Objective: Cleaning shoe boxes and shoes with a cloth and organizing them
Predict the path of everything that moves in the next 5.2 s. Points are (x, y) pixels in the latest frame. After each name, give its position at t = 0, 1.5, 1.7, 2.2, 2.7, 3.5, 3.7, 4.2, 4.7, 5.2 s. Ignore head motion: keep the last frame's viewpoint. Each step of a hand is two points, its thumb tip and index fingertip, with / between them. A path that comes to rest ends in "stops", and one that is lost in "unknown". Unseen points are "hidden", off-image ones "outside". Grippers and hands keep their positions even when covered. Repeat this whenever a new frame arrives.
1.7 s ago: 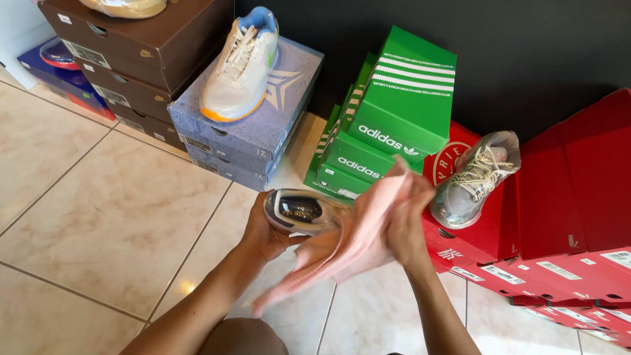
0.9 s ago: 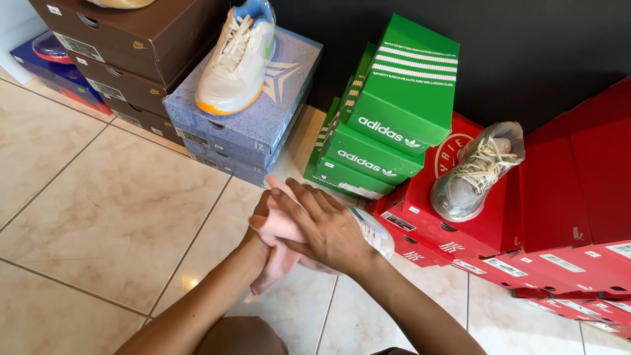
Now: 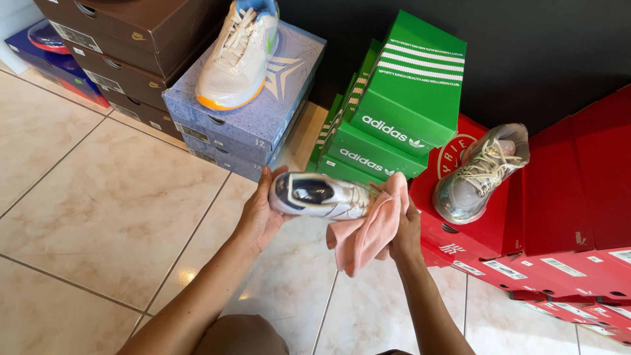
pink cloth: (373, 227) (362, 225) (386, 214) (387, 234) (378, 239) (433, 86) (411, 118) (429, 123) (295, 238) (337, 239)
white sneaker with navy stripes: (330, 199) (300, 216) (299, 233) (277, 233) (221, 230) (212, 226) stops
green adidas shoe box: (416, 77) (416, 77) (416, 77) (416, 77) (416, 77) (411, 85) (393, 102) (357, 176) (329, 218) (316, 252)
left hand: (264, 164)/(285, 166) (281, 229)/(268, 197) (282, 242)/(270, 209) (254, 246)/(249, 212) (187, 252)/(179, 228) (385, 95)/(364, 90) (361, 121)/(315, 124) (306, 145)/(285, 129) (280, 186)/(277, 163) (292, 210)/(285, 198)
right hand: (388, 190)/(381, 190) (393, 206)/(392, 204) (417, 197)/(409, 206) (418, 207)/(410, 207) (421, 209)/(418, 210) (432, 100)/(436, 100) (409, 141)/(410, 137) (414, 148)/(426, 123) (318, 266)/(304, 245) (341, 263)/(337, 240)

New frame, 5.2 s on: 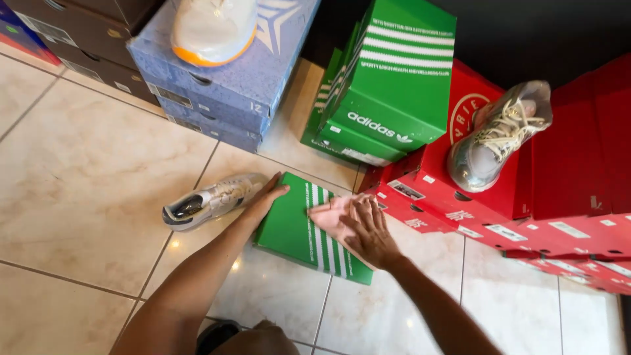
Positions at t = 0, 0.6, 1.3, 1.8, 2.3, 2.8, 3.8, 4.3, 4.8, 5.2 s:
pink cloth: (340, 215) (332, 214) (361, 231) (276, 176) (351, 206) (303, 201) (348, 206) (325, 198) (346, 210) (257, 187)
green adidas shoe box: (320, 229) (313, 237) (299, 216) stops
left hand: (294, 185)/(284, 172) (266, 224)/(261, 218) (261, 224)/(261, 222) (250, 190)/(252, 192) (239, 189)/(246, 191) (243, 191)/(249, 194) (240, 215)/(236, 195) (243, 219)/(239, 199) (236, 219)/(229, 202) (230, 218)/(226, 200)
right hand: (344, 239)/(340, 217) (319, 227)/(333, 207) (352, 237)/(374, 231) (266, 194)/(279, 171) (330, 213)/(350, 203) (290, 220)/(303, 196) (328, 219)/(347, 204) (305, 204)/(324, 190) (331, 224)/(349, 210) (234, 207)/(248, 183)

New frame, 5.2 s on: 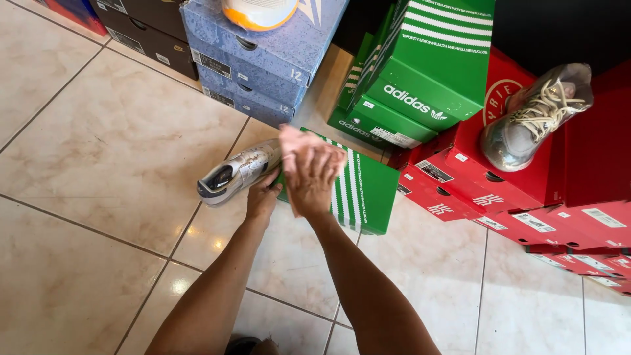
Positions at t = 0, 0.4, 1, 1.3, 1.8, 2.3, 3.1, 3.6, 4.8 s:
pink cloth: (308, 153) (384, 170) (388, 180) (306, 162) (391, 189) (302, 161) (396, 195) (396, 196) (365, 197)
white sneaker with navy stripes: (239, 173) (239, 173) (239, 173) (239, 173) (239, 173) (239, 173) (252, 161) (230, 178) (302, 164)
green adidas shoe box: (343, 185) (343, 185) (343, 185) (343, 185) (343, 185) (343, 185) (343, 185) (343, 185) (294, 187)
left hand: (281, 182)/(277, 165) (280, 172)/(280, 168) (284, 184)/(282, 171) (285, 181)/(281, 169) (285, 181)/(284, 168) (283, 178)/(279, 165) (247, 181)/(224, 159) (213, 200)/(193, 193) (232, 192)/(223, 195)
right hand: (285, 172)/(299, 149) (358, 179)/(375, 166) (361, 185)/(380, 175) (291, 185)/(295, 157) (370, 196)/(390, 184) (291, 183)/(291, 161) (386, 193)/(397, 189) (388, 194)/(398, 192) (367, 183)/(368, 175)

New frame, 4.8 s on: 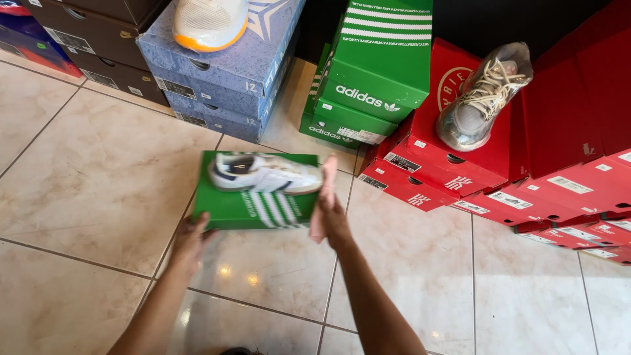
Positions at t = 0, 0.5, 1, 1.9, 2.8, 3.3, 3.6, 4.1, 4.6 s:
pink cloth: (324, 197) (325, 176) (406, 73) (383, 104) (244, 197) (379, 224) (314, 204) (379, 224) (300, 205)
white sneaker with navy stripes: (266, 175) (145, 174) stops
green adidas shoe box: (260, 197) (150, 200) stops
green adidas shoe box: (383, 44) (383, 44) (383, 44) (398, 62) (326, 216) (310, 231) (315, 231) stops
left hand: (204, 211)/(197, 215) (75, 240)/(73, 240) (308, 188)/(310, 180) (358, 75)/(341, 111) (234, 243)/(242, 228) (267, 208)/(266, 207) (263, 220)/(258, 220) (257, 216)/(257, 221) (254, 217)/(256, 219)
right hand: (320, 182)/(327, 177) (330, 167)/(315, 147) (397, 115)/(405, 70) (392, 118)/(395, 94) (239, 247)/(230, 208) (363, 231)/(374, 217) (289, 217)/(297, 195) (364, 221)/(376, 209) (275, 216)/(282, 189)

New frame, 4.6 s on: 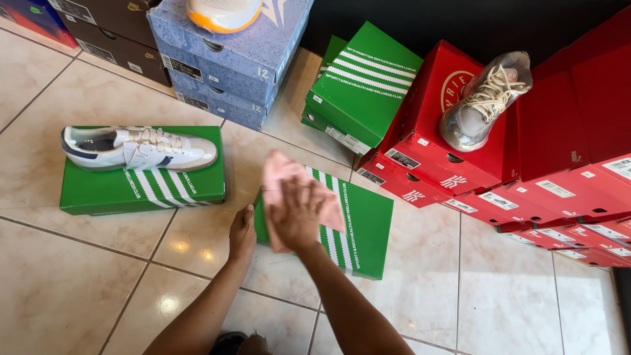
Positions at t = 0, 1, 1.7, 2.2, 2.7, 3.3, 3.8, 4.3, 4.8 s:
pink cloth: (298, 195) (355, 219) (302, 204) (320, 204) (365, 216) (278, 198) (387, 246) (444, 255) (382, 173)
green adidas shoe box: (327, 221) (327, 221) (327, 221) (327, 221) (327, 221) (327, 221) (344, 223) (397, 232) (391, 226)
left hand: (250, 204)/(250, 206) (250, 206)/(255, 208) (246, 205)/(254, 206) (247, 205)/(253, 206) (248, 205)/(254, 206) (240, 205)/(247, 207) (289, 211)/(277, 203) (346, 230)/(334, 215) (341, 236)/(332, 220)
right hand: (271, 205)/(281, 177) (330, 213)/(347, 198) (276, 216)/(282, 192) (292, 207)/(310, 188) (342, 213)/(359, 196) (251, 216)/(255, 190) (392, 226)/(401, 242) (455, 236)/(467, 245) (374, 171)/(367, 159)

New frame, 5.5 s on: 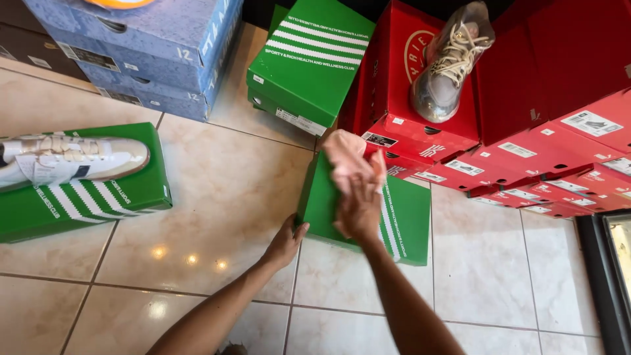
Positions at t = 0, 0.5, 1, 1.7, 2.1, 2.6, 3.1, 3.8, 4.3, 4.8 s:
pink cloth: (353, 166) (422, 204) (332, 176) (418, 210) (416, 211) (439, 191) (288, 167) (380, 179) (441, 206) (401, 189)
green adidas shoe box: (312, 57) (312, 57) (312, 57) (324, 60) (293, 102) (270, 203) (330, 203) (345, 197) (402, 212) (421, 214)
left hand: (309, 222)/(300, 213) (316, 230)/(305, 221) (297, 222)/(294, 222) (320, 95)/(280, 124) (257, 120)/(237, 136) (202, 221)/(200, 207) (241, 176)/(247, 171) (288, 182)/(279, 157) (345, 205)/(331, 173) (351, 208)/(329, 189)
right hand: (347, 203)/(350, 179) (415, 215)/(428, 210) (330, 207)/(324, 187) (409, 215)/(424, 208) (406, 216)/(417, 208) (413, 224)/(413, 225) (260, 180)/(281, 150) (353, 183)/(375, 155) (422, 209)/(441, 193) (378, 196)/(391, 175)

